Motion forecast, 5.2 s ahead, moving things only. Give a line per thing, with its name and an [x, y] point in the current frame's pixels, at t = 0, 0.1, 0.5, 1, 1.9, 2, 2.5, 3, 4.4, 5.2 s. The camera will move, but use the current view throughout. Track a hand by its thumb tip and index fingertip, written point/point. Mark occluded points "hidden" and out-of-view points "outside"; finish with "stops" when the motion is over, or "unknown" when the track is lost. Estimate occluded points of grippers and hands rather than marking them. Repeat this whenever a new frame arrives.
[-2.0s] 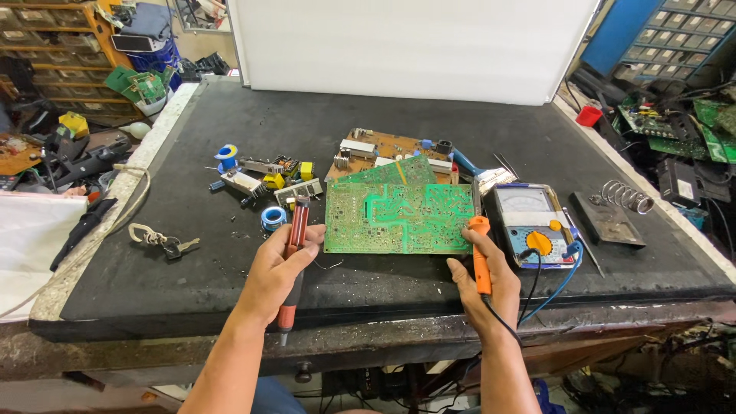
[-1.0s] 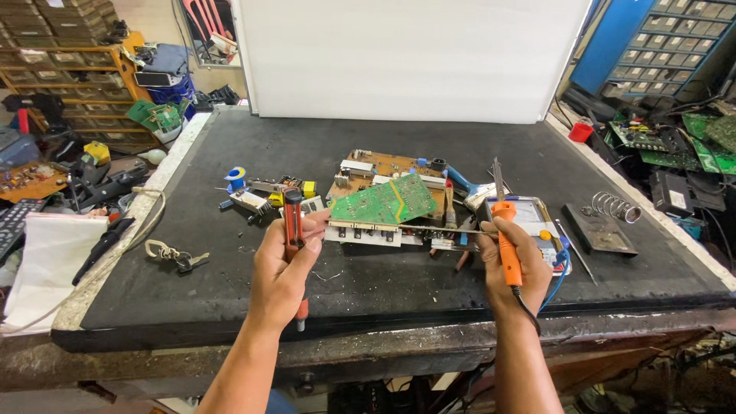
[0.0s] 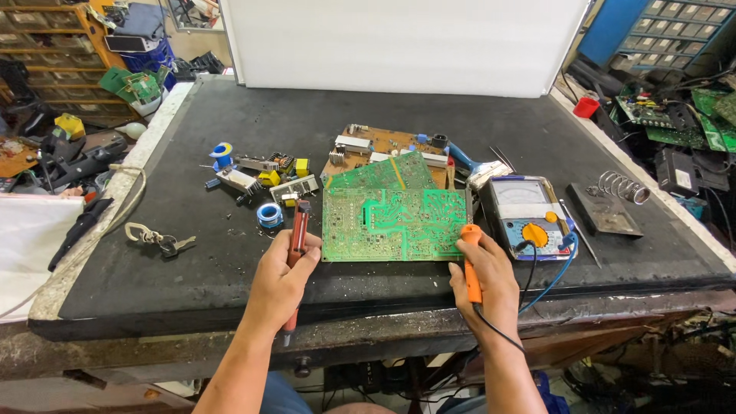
orange-handled soldering iron: [470, 240] [471, 245] [471, 256] [469, 259] [457, 265] [456, 267] [441, 284] [436, 280] [425, 287] [421, 288]
left hand: [313, 257]/[316, 249] [316, 252]/[315, 244] [319, 254]/[314, 239] [323, 260]/[313, 237] [328, 260]/[318, 235] stops
right hand: [452, 263]/[459, 242] [452, 272]/[459, 249] [465, 287]/[475, 255] [469, 267]/[480, 257] [455, 276]/[468, 264] [453, 278]/[467, 265] [439, 295]/[451, 288] [433, 294]/[447, 282] [417, 298]/[432, 293] [411, 302]/[424, 295]

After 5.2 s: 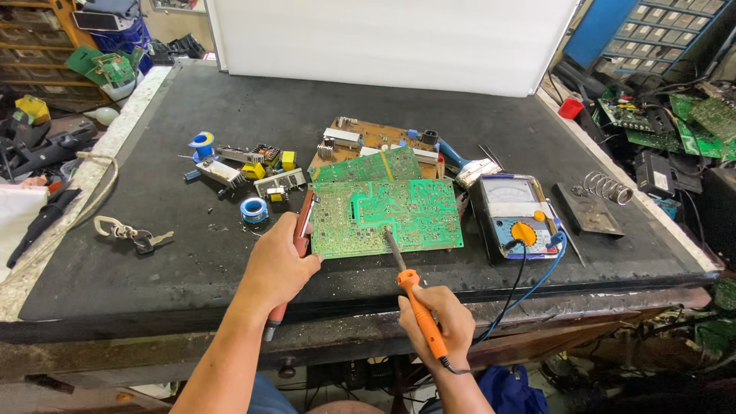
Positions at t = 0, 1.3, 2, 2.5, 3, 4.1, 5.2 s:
orange-handled soldering iron: [411, 286] [420, 284] [423, 280] [433, 276] [434, 274] [433, 264] [437, 264]
right hand: [400, 301]/[413, 294] [409, 296]/[423, 283] [419, 300]/[433, 280] [430, 296]/[445, 280] [442, 291]/[445, 280] [436, 287]/[437, 271] [439, 285]/[446, 270]

